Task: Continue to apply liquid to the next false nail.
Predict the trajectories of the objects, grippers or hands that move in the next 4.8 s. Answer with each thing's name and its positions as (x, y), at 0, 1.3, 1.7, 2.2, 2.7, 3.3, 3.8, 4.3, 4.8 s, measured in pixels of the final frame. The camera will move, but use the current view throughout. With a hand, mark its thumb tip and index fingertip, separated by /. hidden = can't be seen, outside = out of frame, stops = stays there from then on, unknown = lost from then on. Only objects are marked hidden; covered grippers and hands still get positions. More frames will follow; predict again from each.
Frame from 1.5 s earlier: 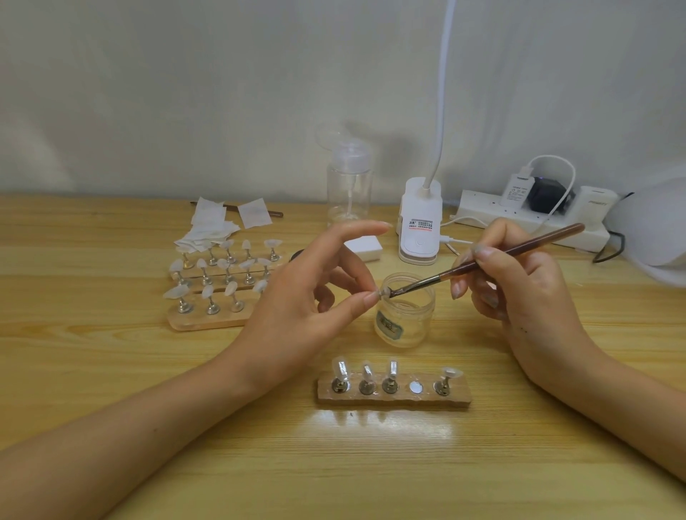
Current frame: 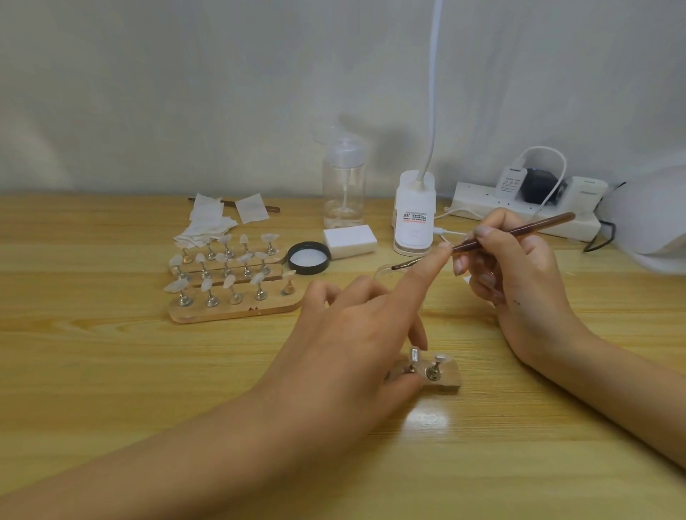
brown-handled nail brush: (482, 242) (486, 242) (470, 246) (471, 246) (468, 250) (466, 250) (473, 247) (467, 250) (460, 242)
false nail on metal peg: (435, 369) (370, 277) (374, 286) stops
left hand: (437, 370)/(470, 234) (367, 280)/(367, 212) (369, 287)/(369, 217) (369, 286)/(369, 219) (372, 285)/(371, 224) (373, 285)/(372, 226) (373, 285)/(372, 226) (370, 286)/(372, 230) (371, 284)/(368, 225)
right hand: (475, 227)/(478, 242) (479, 230)/(480, 240) (466, 231)/(472, 247) (462, 230)/(472, 247) (455, 233)/(466, 253) (459, 234)/(467, 251) (463, 231)/(472, 250) (455, 232)/(466, 252) (464, 224)/(465, 238)

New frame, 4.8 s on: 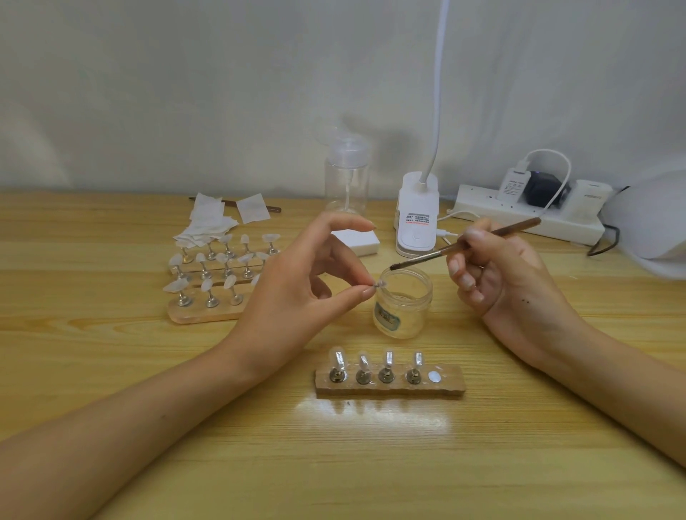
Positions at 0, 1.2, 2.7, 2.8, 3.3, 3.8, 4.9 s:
brown-handled nail brush: (465, 244) (464, 251) (471, 247) (469, 250) (474, 246) (470, 250) (479, 247)
left hand: (375, 286)/(372, 226) (377, 286)/(376, 231) (376, 285)/(375, 237) stops

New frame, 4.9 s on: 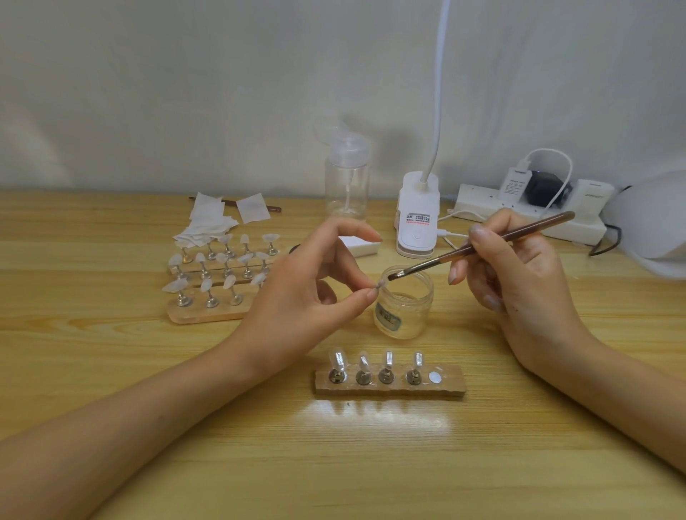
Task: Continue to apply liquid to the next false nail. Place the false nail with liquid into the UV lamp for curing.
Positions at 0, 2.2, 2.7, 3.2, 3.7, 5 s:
brown-handled nail brush: (480, 247) (571, 323) (549, 328) stops
false nail on metal peg: (379, 285) (376, 276) (380, 280) (395, 293) (438, 370) hidden
left hand: (376, 288)/(378, 239) (371, 281)/(368, 221) (378, 291)/(360, 196) (375, 265)/(365, 192) (334, 234)/(361, 210) unknown
right hand: (477, 223)/(480, 245) (594, 363)/(536, 336) (462, 308)/(450, 212) (385, 292)/(394, 197) (434, 372)/(410, 275) unknown

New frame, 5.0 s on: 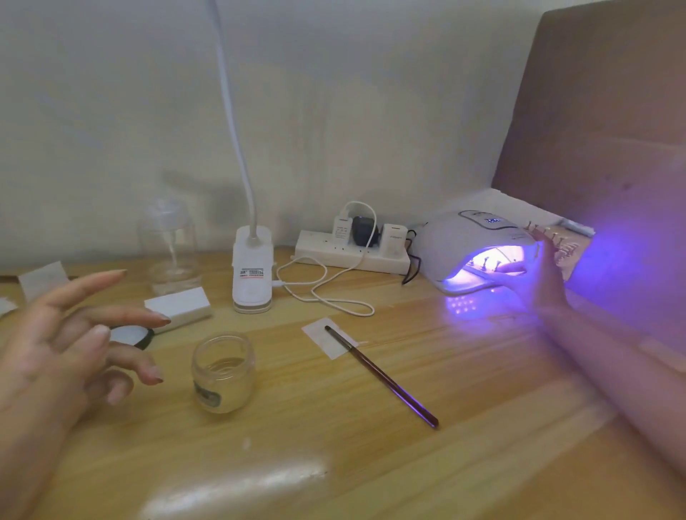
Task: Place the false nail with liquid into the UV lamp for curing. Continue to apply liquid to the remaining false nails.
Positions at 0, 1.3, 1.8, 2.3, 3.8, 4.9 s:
brown-handled nail brush: (382, 376) (382, 376) hidden hidden (343, 342) (286, 289)
oval wooden nail holder: outside outside outside outside (223, 493) (242, 480)
false nail on metal peg: outside outside outside outside outside (191, 309)
white square wipe: (329, 338) (329, 338) (329, 338) (329, 338) (307, 354) (285, 359)

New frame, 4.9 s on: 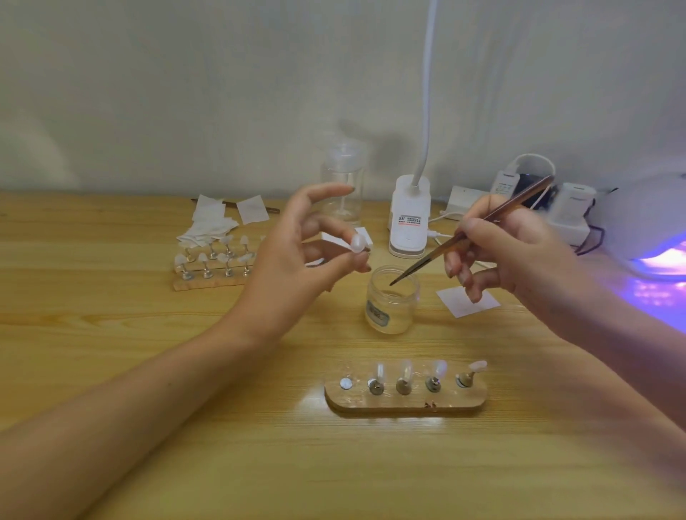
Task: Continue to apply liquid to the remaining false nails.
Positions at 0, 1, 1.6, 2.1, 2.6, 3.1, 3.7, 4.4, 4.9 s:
brown-handled nail brush: (472, 231) (472, 258) (509, 251) (469, 251) (464, 253) stops
false nail on metal peg: (359, 244) (371, 268) (373, 277) stops
left hand: (371, 251)/(354, 188) (368, 273)/(354, 213) (368, 281)/(359, 223) (369, 284)/(360, 224) (369, 282)/(362, 222) (368, 282)/(368, 225) (371, 282)/(368, 227) stops
right hand: (458, 224)/(462, 237) (463, 249)/(477, 254) (507, 241)/(519, 252) (474, 241)/(481, 252) (465, 238)/(479, 254) (462, 241)/(477, 256) (455, 244)/(473, 256) (469, 241)/(481, 253) (465, 246)/(474, 257)

